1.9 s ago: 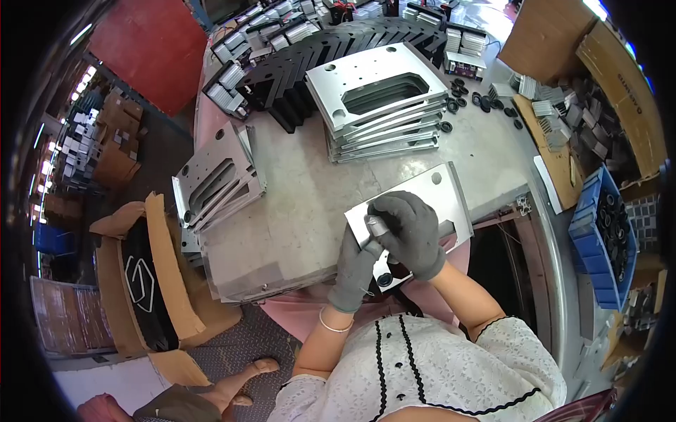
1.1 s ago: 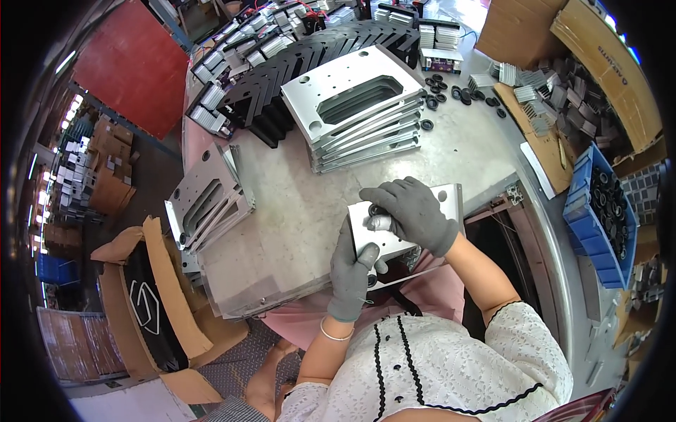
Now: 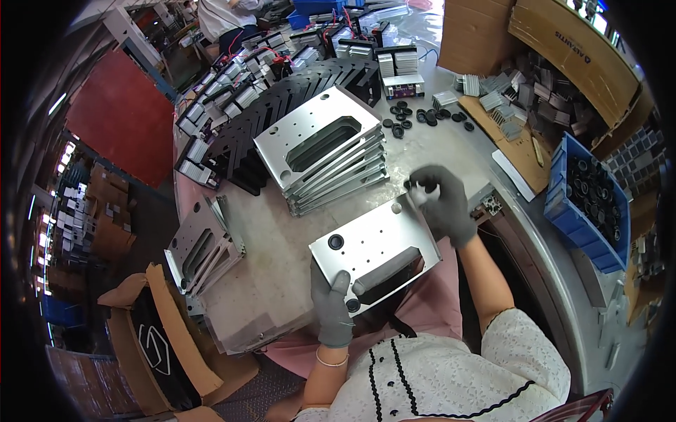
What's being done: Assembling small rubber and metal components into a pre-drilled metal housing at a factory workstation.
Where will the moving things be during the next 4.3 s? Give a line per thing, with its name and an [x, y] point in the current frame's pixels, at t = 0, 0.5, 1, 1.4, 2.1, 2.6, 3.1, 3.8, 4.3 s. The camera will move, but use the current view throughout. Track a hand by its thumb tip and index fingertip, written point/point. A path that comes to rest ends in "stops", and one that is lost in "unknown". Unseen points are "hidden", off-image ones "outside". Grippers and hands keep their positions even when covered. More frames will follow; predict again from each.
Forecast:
silver slotted metal housing plate: [375, 253] [365, 253] [354, 276] [340, 285] [217, 228] [205, 233] stops
silver slotted metal housing plate: [318, 136] [318, 136] [318, 136] [318, 136] [318, 136] [316, 129] [362, 255] [342, 241] [340, 241]
small metal cylinder pressing tool: [424, 194] [400, 216] [388, 248] [375, 251] [371, 227] hidden hidden [393, 153] [395, 150]
black rubber grommet: [336, 242] [337, 241] [319, 272] [302, 283] hidden hidden hidden hidden hidden
black rubber grommet: [410, 185] [395, 210] [379, 235] [367, 253] hidden hidden hidden hidden hidden
left hand: [344, 274]/[327, 249] [344, 273]/[335, 255] [322, 304]/[300, 270] [299, 316]/[284, 285] [192, 257]/[187, 244] [243, 253]/[227, 233] [315, 276]/[297, 245] [304, 261]/[287, 245] [304, 263]/[285, 246]
right hand: [410, 191]/[414, 181] [395, 213]/[398, 200] [375, 245]/[371, 226] [360, 261]/[356, 247] [364, 228]/[359, 211] [352, 151]/[343, 136] [394, 285]/[379, 276] [385, 155]/[384, 131] [393, 149]/[390, 138]

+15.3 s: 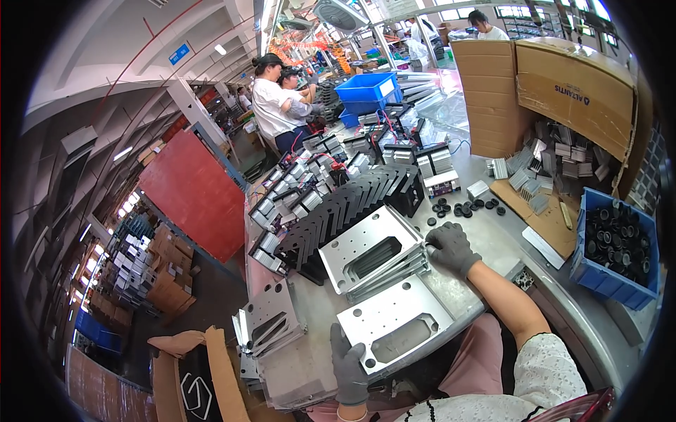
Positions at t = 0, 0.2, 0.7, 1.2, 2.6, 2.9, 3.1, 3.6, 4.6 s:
left hand: [356, 344]/[336, 323] [359, 341]/[366, 327] [362, 341]/[367, 330] stops

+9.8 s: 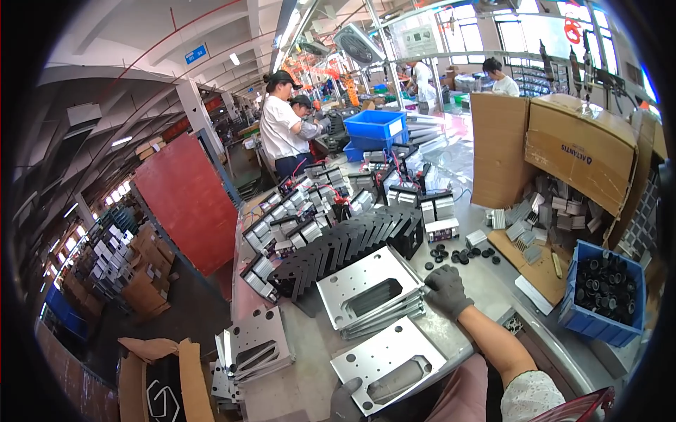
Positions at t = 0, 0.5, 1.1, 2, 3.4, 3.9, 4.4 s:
small metal cylinder pressing tool: [428, 290] [419, 295] [420, 289] [453, 300] [457, 281] [431, 412] [422, 407]
left hand: [357, 378]/[361, 366] [346, 380]/[358, 365] [350, 382]/[354, 363] [352, 376]/[359, 367] [339, 368]/[338, 359] [319, 381]/[300, 365] [329, 382]/[308, 364]
right hand: [424, 289]/[428, 287] [418, 293]/[422, 288] [422, 289]/[421, 284] [452, 299]/[453, 296] [453, 280]/[459, 271] [432, 407]/[432, 405] [423, 405]/[420, 403]

